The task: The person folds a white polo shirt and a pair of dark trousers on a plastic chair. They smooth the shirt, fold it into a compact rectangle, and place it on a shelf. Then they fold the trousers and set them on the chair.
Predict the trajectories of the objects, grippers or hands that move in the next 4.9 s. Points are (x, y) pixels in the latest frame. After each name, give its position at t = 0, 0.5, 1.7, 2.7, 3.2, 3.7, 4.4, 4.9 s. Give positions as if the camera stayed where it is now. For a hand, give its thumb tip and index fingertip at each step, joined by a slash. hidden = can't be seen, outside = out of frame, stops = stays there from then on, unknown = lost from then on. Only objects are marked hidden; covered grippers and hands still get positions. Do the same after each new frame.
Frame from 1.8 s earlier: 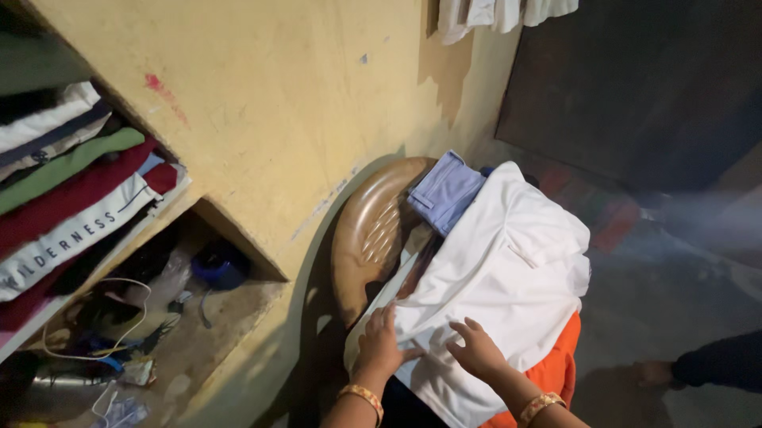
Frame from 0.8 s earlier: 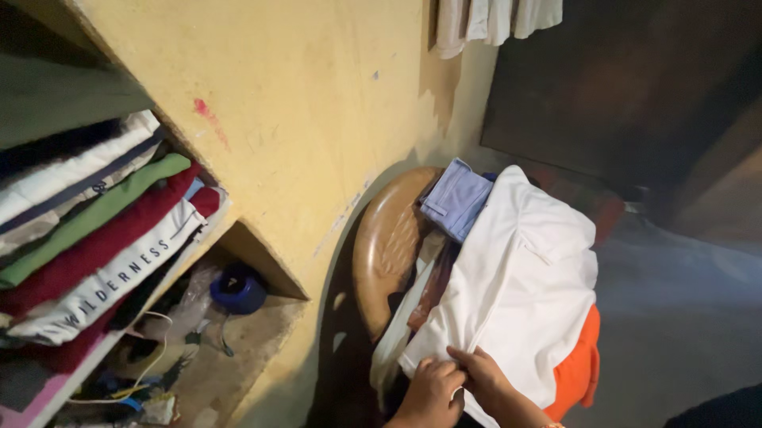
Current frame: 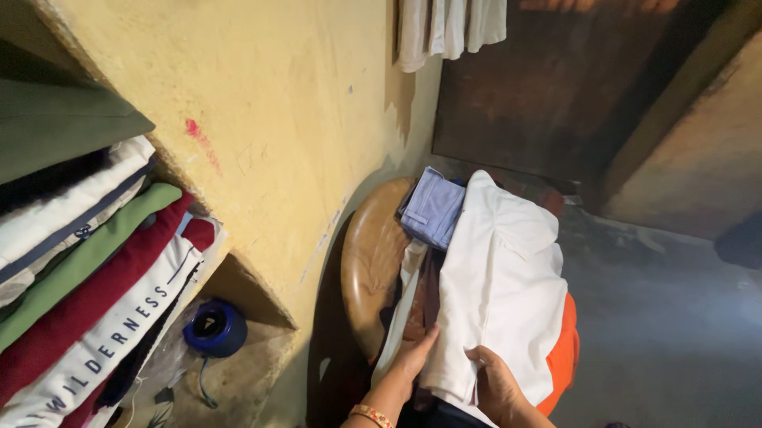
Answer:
left hand: (437, 331)/(431, 334) (419, 374)/(408, 361) (456, 422)/(467, 376) (551, 403)/(547, 395) (538, 371)/(536, 353) (560, 350)/(542, 319) (548, 341)/(529, 312) (542, 300)/(519, 276)
right hand: (469, 350)/(456, 348) (454, 383)/(454, 383) (525, 394)/(524, 401) (555, 379)/(543, 384) (552, 358)/(555, 362) (568, 343)/(563, 343) (577, 338)/(571, 341) (571, 278)/(561, 281)

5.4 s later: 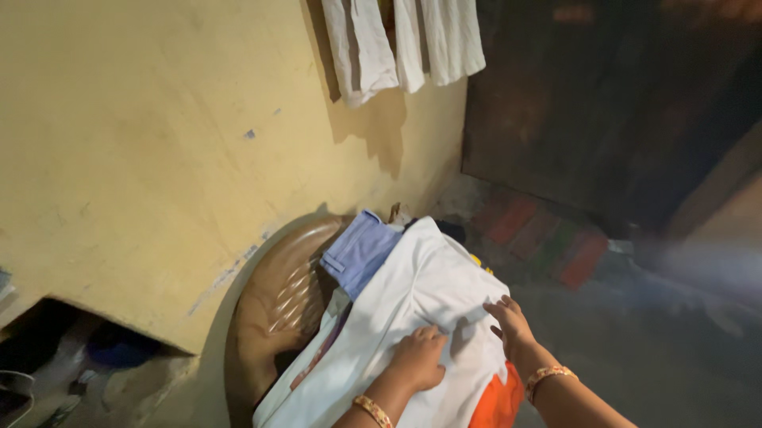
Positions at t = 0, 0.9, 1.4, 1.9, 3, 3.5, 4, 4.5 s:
white polo shirt: (411, 327) (434, 314) (433, 315) (437, 314) (409, 336) (400, 343) (403, 341) (396, 340)
left hand: (440, 368)/(444, 341) (419, 285)/(415, 270) (420, 298)/(395, 277) (436, 312)/(425, 279) (495, 319)/(488, 309) (438, 392)/(434, 383) (368, 423)/(371, 422) outside
right hand: (487, 306)/(503, 296) (446, 250)/(440, 252) (469, 278)/(464, 271) (504, 319)/(509, 317) (505, 295)/(503, 276) (498, 267)/(490, 262) (508, 268)/(504, 268) (508, 246)/(507, 249)

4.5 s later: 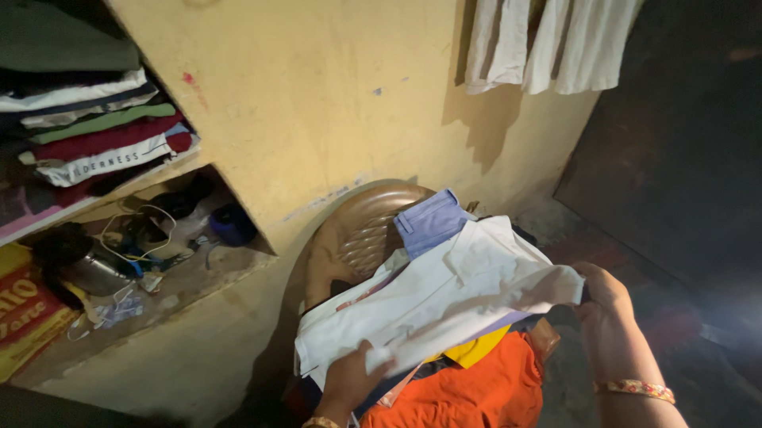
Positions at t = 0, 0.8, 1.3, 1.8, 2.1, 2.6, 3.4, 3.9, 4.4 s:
white polo shirt: (435, 303) (423, 303) (421, 305) (427, 303) (426, 303) (421, 304) (436, 299) (440, 296) (446, 282)
left hand: (377, 365)/(368, 361) (307, 354)/(308, 354) (314, 356)/(305, 366) (339, 389)/(337, 381) (330, 409)/(327, 391) (321, 375)/(321, 360) (405, 317)/(406, 297) (469, 295)/(485, 291) (473, 295)/(484, 290)
right hand: (575, 263)/(574, 266) (514, 239)/(511, 230) (510, 263)/(526, 247) (433, 305)/(429, 288) (430, 335)/(426, 311) (423, 369)/(416, 342) (488, 286)/(501, 281) (502, 302)/(508, 286) (516, 252)/(514, 261)

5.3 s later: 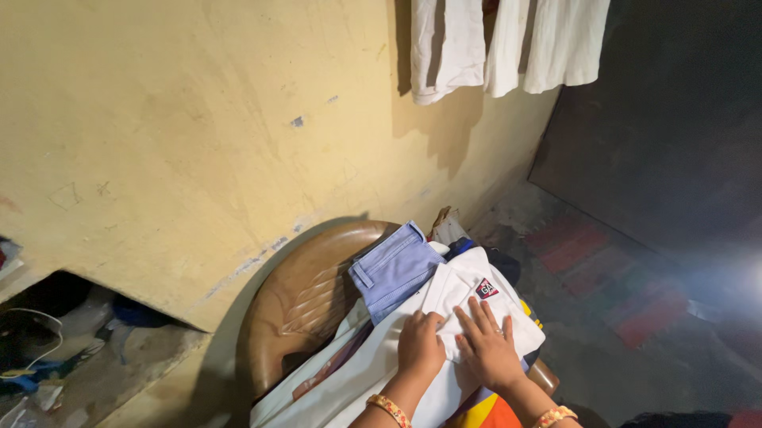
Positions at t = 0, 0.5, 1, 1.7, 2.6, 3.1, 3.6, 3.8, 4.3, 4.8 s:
white polo shirt: (429, 339) (418, 354) (412, 364) (401, 373) (382, 388) (373, 391) (385, 388) (399, 376) (416, 370) (446, 359)
left hand: (438, 337)/(440, 321) (434, 358)/(433, 323) (400, 384)/(400, 343) (303, 420)/(293, 405) outside (252, 411)/(258, 377) (276, 394)/(294, 385) (303, 375)/(324, 363) (380, 340)/(381, 325) (449, 297)/(455, 286)
right hand: (462, 337)/(461, 305) (445, 336)/(464, 302) (434, 362)/(458, 329) outside/(349, 423) outside outside outside outside (414, 405)/(429, 378) (498, 354)/(499, 340)

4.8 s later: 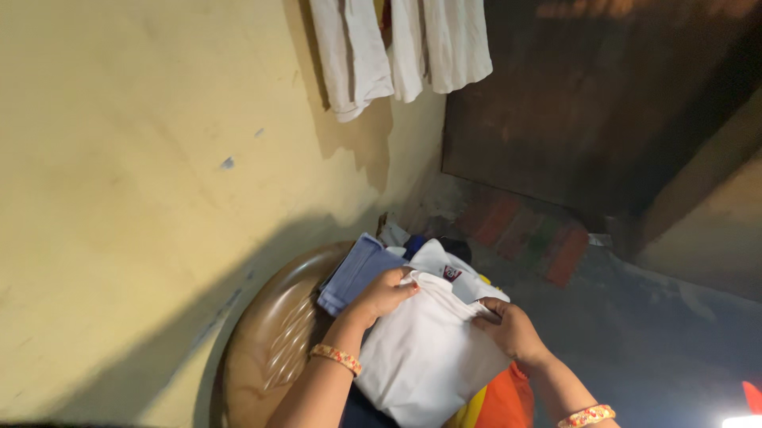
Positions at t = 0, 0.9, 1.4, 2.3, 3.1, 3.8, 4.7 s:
white polo shirt: (431, 345) (437, 328) (435, 314) (434, 320) (428, 320) (425, 318) (428, 291)
left hand: (417, 286)/(418, 275) (392, 319)/(381, 309) (371, 343)/(357, 349) (364, 347)/(350, 352) (402, 360)/(393, 354) (405, 382)/(409, 351) (345, 244)/(344, 233)
right hand: (474, 322)/(470, 311) (481, 323)/(499, 323) (449, 371)/(445, 384) (464, 387)/(457, 392) (461, 402)/(481, 382) (439, 374)/(426, 351) (499, 293)/(500, 288)

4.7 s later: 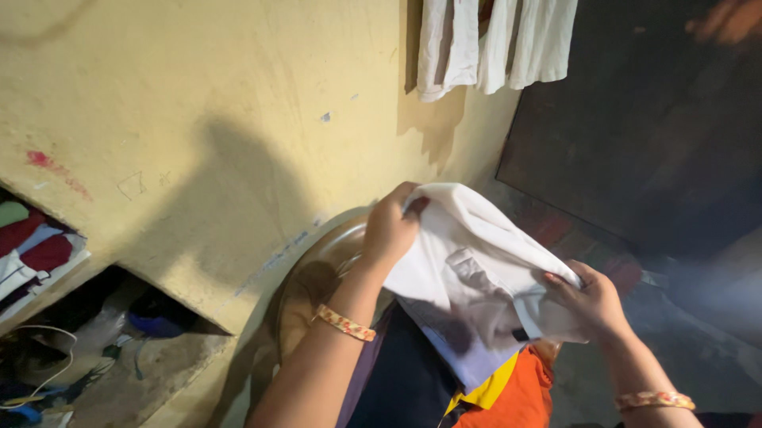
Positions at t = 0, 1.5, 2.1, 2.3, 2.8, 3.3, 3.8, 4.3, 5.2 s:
white polo shirt: (482, 262) (447, 292) (463, 293) (464, 295) (460, 290) (458, 291) (457, 288) (450, 291) (466, 289)
folded lavender-blue trousers: (476, 357) hidden hidden hidden hidden hidden hidden hidden (462, 338)
left hand: (422, 201)/(421, 192) (464, 370)/(463, 372) (411, 272)/(405, 255) (408, 266)/(398, 243) (408, 296)/(412, 286) (389, 272)/(390, 275) (408, 279)/(406, 286) (439, 312)/(414, 322) (451, 307)/(461, 318)
right hand: (547, 281)/(548, 278) (516, 314)/(526, 320) (448, 340)/(444, 301) (452, 356)/(432, 311) (457, 355)/(432, 311) (457, 353)/(431, 310) (456, 354)/(430, 311) (478, 321)/(472, 292) (523, 316)/(541, 317)

